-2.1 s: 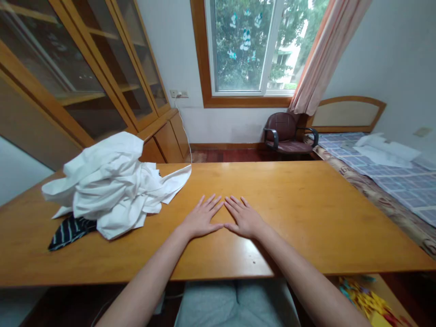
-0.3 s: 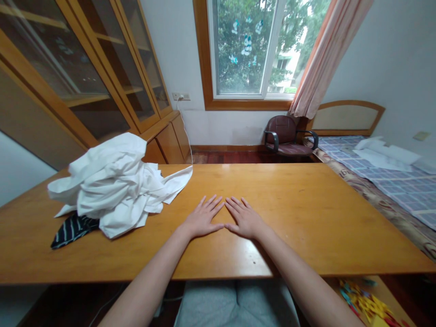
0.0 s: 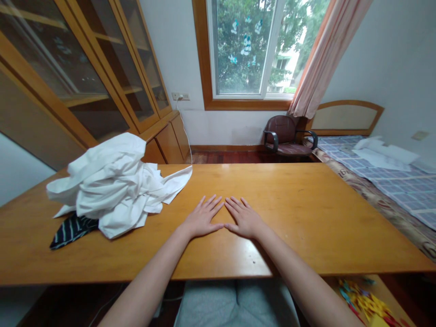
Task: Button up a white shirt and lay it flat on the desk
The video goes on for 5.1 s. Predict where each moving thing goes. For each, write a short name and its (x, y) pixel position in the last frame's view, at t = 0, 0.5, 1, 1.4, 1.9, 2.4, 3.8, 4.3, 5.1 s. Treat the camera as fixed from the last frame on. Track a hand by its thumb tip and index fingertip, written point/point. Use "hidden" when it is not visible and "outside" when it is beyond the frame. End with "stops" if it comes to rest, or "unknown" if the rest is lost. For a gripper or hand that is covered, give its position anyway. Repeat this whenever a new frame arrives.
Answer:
white long-sleeved shirt: (106, 168) (106, 168) (106, 168) (106, 165) (111, 160) (229, 205) (231, 205) (239, 207) (237, 212)
right hand: (225, 226)/(224, 204) (228, 222)/(225, 205) (244, 203)/(239, 202) (242, 204)/(236, 205) (241, 205)/(235, 206) unknown

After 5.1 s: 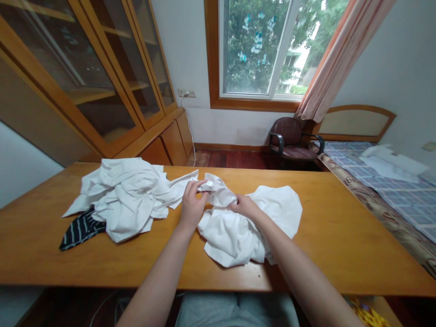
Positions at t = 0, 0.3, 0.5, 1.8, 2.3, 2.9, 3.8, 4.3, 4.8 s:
white long-sleeved shirt: (245, 224) (247, 226) (248, 228) (248, 225) (234, 202) (238, 204) (234, 209) (237, 215) (240, 222)
pile of white shirts with a striped cloth: (125, 196) (125, 196) (126, 197) (108, 197) stops
left hand: (206, 191)/(207, 183) (202, 200)/(196, 187) (186, 198)/(174, 185) (201, 214)/(203, 211) (157, 189)/(154, 189) (173, 206)/(174, 201) (152, 194)/(146, 195) (169, 200)/(169, 196) (199, 211)/(197, 221)
right hand: (229, 208)/(230, 203) (237, 205)/(237, 208) (241, 201)/(239, 203) (298, 177)/(288, 175) (338, 205)/(336, 205) (298, 211)/(297, 204) (315, 201)/(307, 194) (311, 211)/(306, 203) (295, 222)/(288, 217)

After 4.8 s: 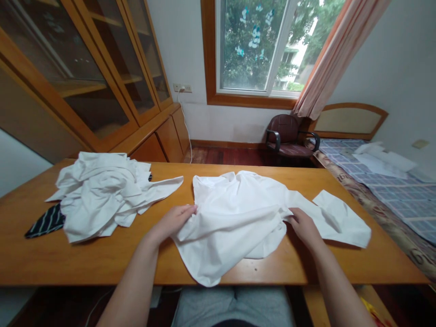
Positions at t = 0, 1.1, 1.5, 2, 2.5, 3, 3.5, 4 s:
white long-sleeved shirt: (237, 218) (250, 226) (244, 230) (239, 233) (234, 235) (225, 233) (218, 232) (217, 233)
left hand: (196, 207)/(194, 217) (157, 177)/(156, 178) (199, 184)/(203, 180) (218, 200)/(216, 185) (206, 199)/(203, 184) (208, 192)/(208, 193) (218, 191)/(218, 189) (219, 195)/(222, 195)
right hand: (291, 217)/(284, 213) (323, 220)/(318, 210) (303, 218)/(296, 211) (289, 214)/(280, 205) (258, 213)/(255, 204) (243, 211)/(240, 204) (235, 198)/(232, 194) (232, 197)/(230, 191)

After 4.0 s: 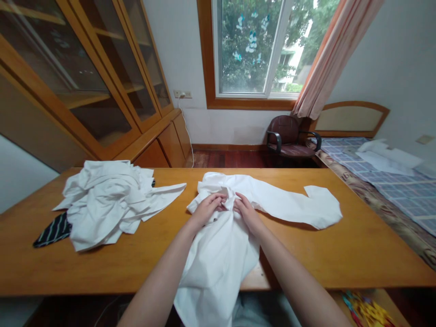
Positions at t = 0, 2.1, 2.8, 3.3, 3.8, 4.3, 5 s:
white long-sleeved shirt: (221, 238) (233, 227) (245, 228) (246, 229) (253, 228) (247, 226) (243, 226)
left hand: (222, 199)/(225, 199) (186, 208)/(193, 207) (192, 215)/(191, 192) (199, 204)/(198, 194) (193, 204)/(192, 197) (189, 195)/(188, 192) (194, 200)/(198, 197)
right hand: (235, 200)/(233, 194) (234, 202)/(230, 203) (245, 218)/(246, 190) (262, 220)/(258, 201) (272, 206)/(267, 202) (283, 195)/(280, 192) (247, 224)/(245, 225)

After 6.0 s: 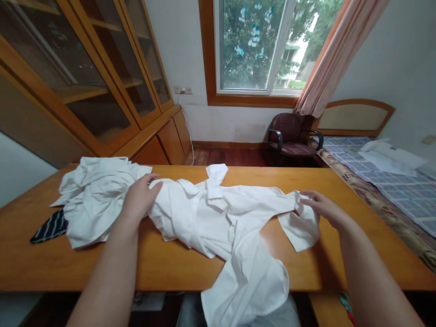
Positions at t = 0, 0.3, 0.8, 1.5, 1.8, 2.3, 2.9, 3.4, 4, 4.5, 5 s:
white long-sleeved shirt: (233, 225) (234, 227) (235, 230) (234, 228) (237, 228) (221, 232) (220, 235) (222, 226) (234, 237) (220, 239) (224, 242)
left hand: (161, 183)/(158, 178) (190, 196)/(193, 192) (172, 208)/(175, 208) (185, 223)/(190, 213) (183, 215)/(187, 216) (162, 191)/(165, 192) (165, 200)/(170, 200) (157, 208)/(163, 205) (168, 222)/(171, 206) (139, 208)/(148, 198) (188, 217)/(190, 206)
right hand: (300, 200)/(300, 195) (284, 199)/(284, 191) (256, 218)/(264, 224) (251, 228)/(252, 207) (259, 223)/(255, 203) (254, 228)/(254, 234) (232, 198)/(236, 190) (282, 182)/(282, 184) (250, 216)/(248, 207) (238, 222)/(233, 213) (243, 227)/(246, 221)

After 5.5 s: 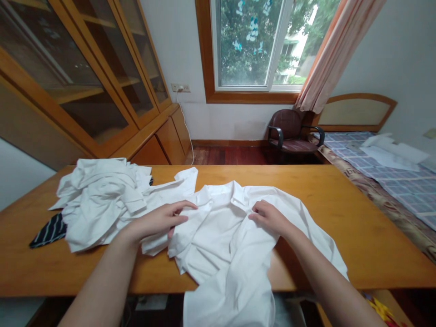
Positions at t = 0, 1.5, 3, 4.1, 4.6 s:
white long-sleeved shirt: (230, 243) (231, 241) (229, 235) stops
left hand: (187, 220)/(195, 210) (223, 189)/(223, 191) (223, 200)/(225, 200) (225, 198)/(227, 198) (224, 197)/(228, 197)
right hand: (250, 217)/(253, 220) (232, 194)/(233, 194) (233, 200)/(231, 199) stops

